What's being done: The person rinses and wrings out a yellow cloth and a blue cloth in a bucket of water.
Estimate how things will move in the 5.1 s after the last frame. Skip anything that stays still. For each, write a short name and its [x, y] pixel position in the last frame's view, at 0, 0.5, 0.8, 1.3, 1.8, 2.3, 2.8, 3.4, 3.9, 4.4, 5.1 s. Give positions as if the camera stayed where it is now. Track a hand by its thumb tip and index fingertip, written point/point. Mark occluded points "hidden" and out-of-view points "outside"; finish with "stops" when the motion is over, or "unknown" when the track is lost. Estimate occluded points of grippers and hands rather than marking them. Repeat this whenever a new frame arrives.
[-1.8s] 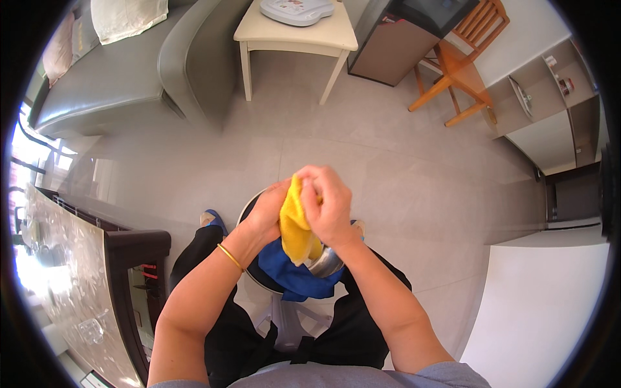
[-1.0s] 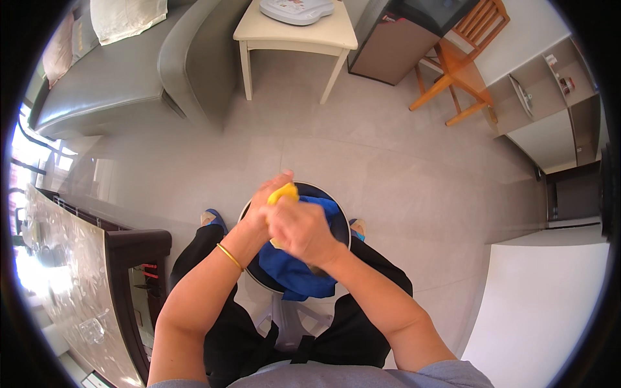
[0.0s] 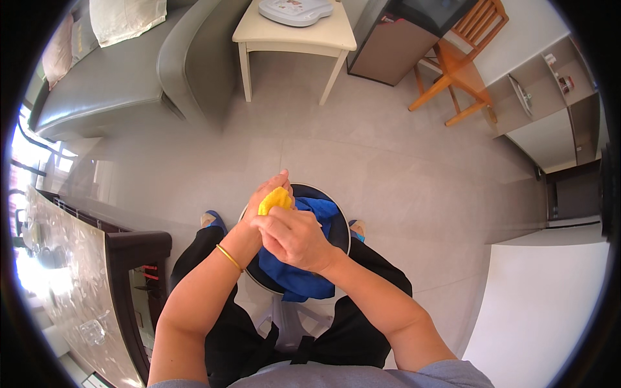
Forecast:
yellow cloth: [275, 201] [280, 209] [299, 218] [291, 228] [293, 209] [299, 222] [303, 222] [302, 223] [270, 200] [271, 203] [291, 226]
left hand: [283, 176]/[289, 185] [288, 175]/[291, 186] [301, 184]/[315, 187] [294, 181]/[306, 186] [283, 171]/[299, 176] [300, 181]/[313, 186] [298, 179]/[313, 184] [298, 177]/[314, 181] [278, 173]/[288, 179] [283, 174]/[288, 186] [294, 179]/[307, 186]
right hand: [271, 224]/[264, 218] [280, 210]/[276, 202] [307, 183]/[304, 176] [296, 196]/[291, 188] [298, 183]/[299, 168] [310, 174]/[308, 169] [311, 173]/[311, 167] [314, 172]/[314, 165] [268, 216]/[268, 207] [269, 220]/[267, 213] [295, 190]/[294, 184]

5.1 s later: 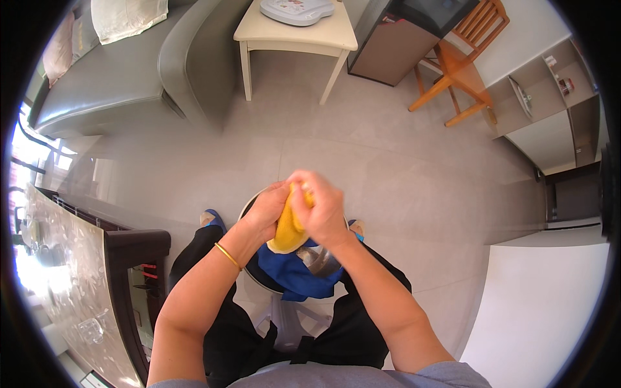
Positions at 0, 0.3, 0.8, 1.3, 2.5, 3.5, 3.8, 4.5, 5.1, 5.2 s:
yellow cloth: [289, 225] [298, 220] [298, 217] [277, 205] [273, 200] [293, 239] [296, 237] [295, 230] [292, 233] [290, 232]
left hand: [292, 178]/[305, 185] [297, 177]/[314, 183] [298, 178]/[313, 183] [276, 168]/[284, 182] [282, 174]/[286, 181] [330, 228]/[318, 229] [334, 227]/[324, 225] [330, 215]/[322, 213] [328, 214]/[315, 215] [325, 212]/[310, 214]
right hand: [294, 189]/[293, 183] [310, 175]/[310, 168] [309, 178]/[308, 171] [279, 206]/[276, 202] [271, 215]/[267, 209] outside unknown

